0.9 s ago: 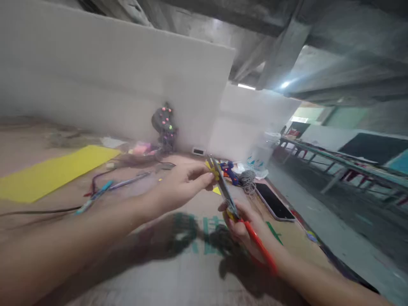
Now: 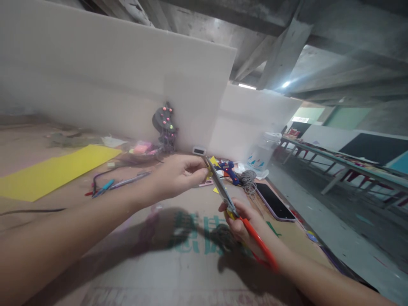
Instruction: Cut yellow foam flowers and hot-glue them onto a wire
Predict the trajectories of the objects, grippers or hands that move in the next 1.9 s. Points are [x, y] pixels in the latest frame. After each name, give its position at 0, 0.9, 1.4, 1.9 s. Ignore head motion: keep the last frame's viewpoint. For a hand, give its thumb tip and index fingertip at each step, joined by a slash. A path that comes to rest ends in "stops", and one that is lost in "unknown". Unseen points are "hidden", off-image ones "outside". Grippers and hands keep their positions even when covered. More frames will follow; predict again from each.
red-handled scissors: [235, 212] [223, 215] [234, 193] [234, 195]
yellow foam offcut: [214, 162] [219, 199] [223, 220] [223, 220]
small yellow foam flower: [209, 172] [177, 192] [183, 192] [183, 192]
left hand: [207, 172]/[203, 181] [180, 180]/[169, 184] unknown
right hand: [229, 222]/[221, 215] [219, 231]/[218, 210] [230, 202]/[228, 190] [229, 199]/[232, 189]

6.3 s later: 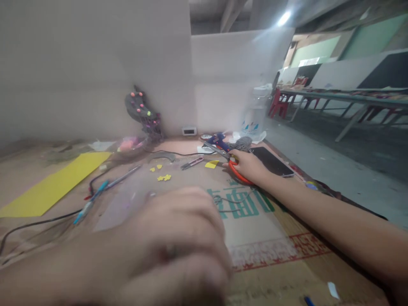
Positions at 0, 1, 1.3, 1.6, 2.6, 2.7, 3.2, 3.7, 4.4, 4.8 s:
red-handled scissors: [229, 159] [226, 160] [227, 160] [231, 155] [230, 160] [233, 161] [217, 178] stops
yellow foam piece with drawn flower: [211, 165] [215, 162] [213, 166] [212, 158] [208, 177] [203, 169] [181, 135] [192, 147] stops
right hand: [226, 164]/[228, 155] [225, 165]/[226, 155] [226, 165]/[226, 155] [223, 159]/[223, 148] [213, 173]/[213, 160] [215, 171]/[216, 160] [210, 193]/[207, 181] [209, 193]/[206, 182] [211, 193]/[208, 183] [211, 192]/[209, 184]

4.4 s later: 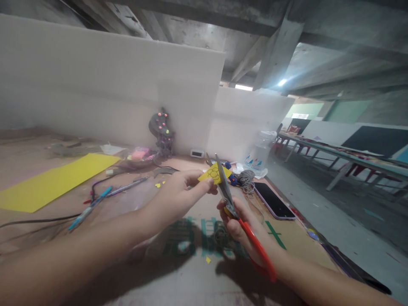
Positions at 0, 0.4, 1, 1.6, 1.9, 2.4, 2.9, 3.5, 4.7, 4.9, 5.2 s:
left hand: [213, 180]/[214, 193] [214, 181]/[215, 193] [214, 180]/[214, 194] [209, 177]/[209, 193] [209, 177]/[208, 193] [208, 170]/[207, 181] [213, 179]/[209, 193] [216, 183]/[209, 196] [214, 182]/[210, 195] [212, 180]/[209, 193] [211, 178]/[208, 191]

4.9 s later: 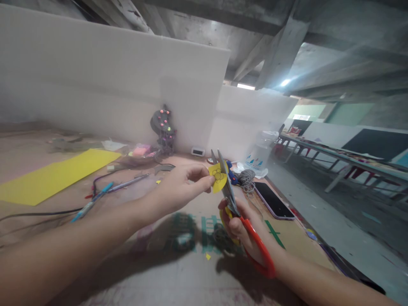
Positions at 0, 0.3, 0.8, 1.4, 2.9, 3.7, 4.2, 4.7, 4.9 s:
yellow foam piece with drawn flower: [218, 178] [217, 177] [211, 172] [208, 170] [208, 172] [208, 173] [208, 172] [206, 173] [210, 176]
left hand: [214, 178]/[211, 191] [213, 176]/[210, 189] [204, 169]/[203, 177] [202, 164]/[201, 172] [212, 177]/[217, 181] [211, 179]/[216, 183] [210, 178]/[215, 181] [210, 172]/[207, 181] [209, 168]/[205, 177]

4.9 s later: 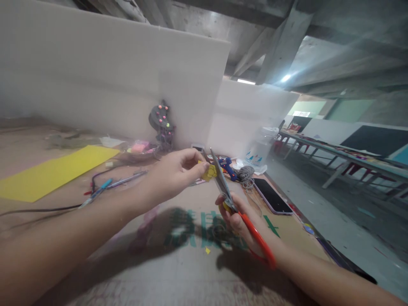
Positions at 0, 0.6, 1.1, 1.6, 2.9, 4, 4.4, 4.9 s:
yellow foam piece with drawn flower: [210, 172] [220, 174] [217, 172] [211, 170] [207, 160] [206, 162] [205, 162] [209, 165]
left hand: [209, 164]/[205, 172] [214, 175]/[209, 185] [211, 171]/[208, 181] [208, 163]/[205, 171] [207, 161]/[202, 170] [206, 159]/[201, 167] [205, 158]/[201, 166] [210, 167]/[207, 177]

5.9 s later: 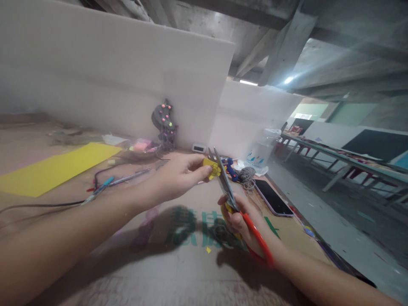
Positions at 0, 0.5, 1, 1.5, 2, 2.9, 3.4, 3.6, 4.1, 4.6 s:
red-handled scissors: [234, 204] [234, 205] [233, 204] [232, 204] [233, 190] [229, 192] stops
yellow foam piece with drawn flower: [212, 168] [211, 166] [209, 164] [209, 163] [191, 157] [208, 199] [207, 197] [208, 198] [213, 206] [214, 207]
left hand: [212, 168]/[213, 176] [211, 167]/[208, 175] [211, 163]/[206, 173] [209, 163]/[206, 171] [193, 163]/[191, 170] [208, 203]/[201, 206] [208, 201]/[201, 204] [209, 203]/[201, 205] [209, 207]/[210, 208] [213, 211]/[204, 214]
right hand: [232, 217]/[220, 208] [230, 218]/[219, 207] [231, 217]/[220, 208] [229, 215]/[221, 208] [224, 200]/[225, 188] stops

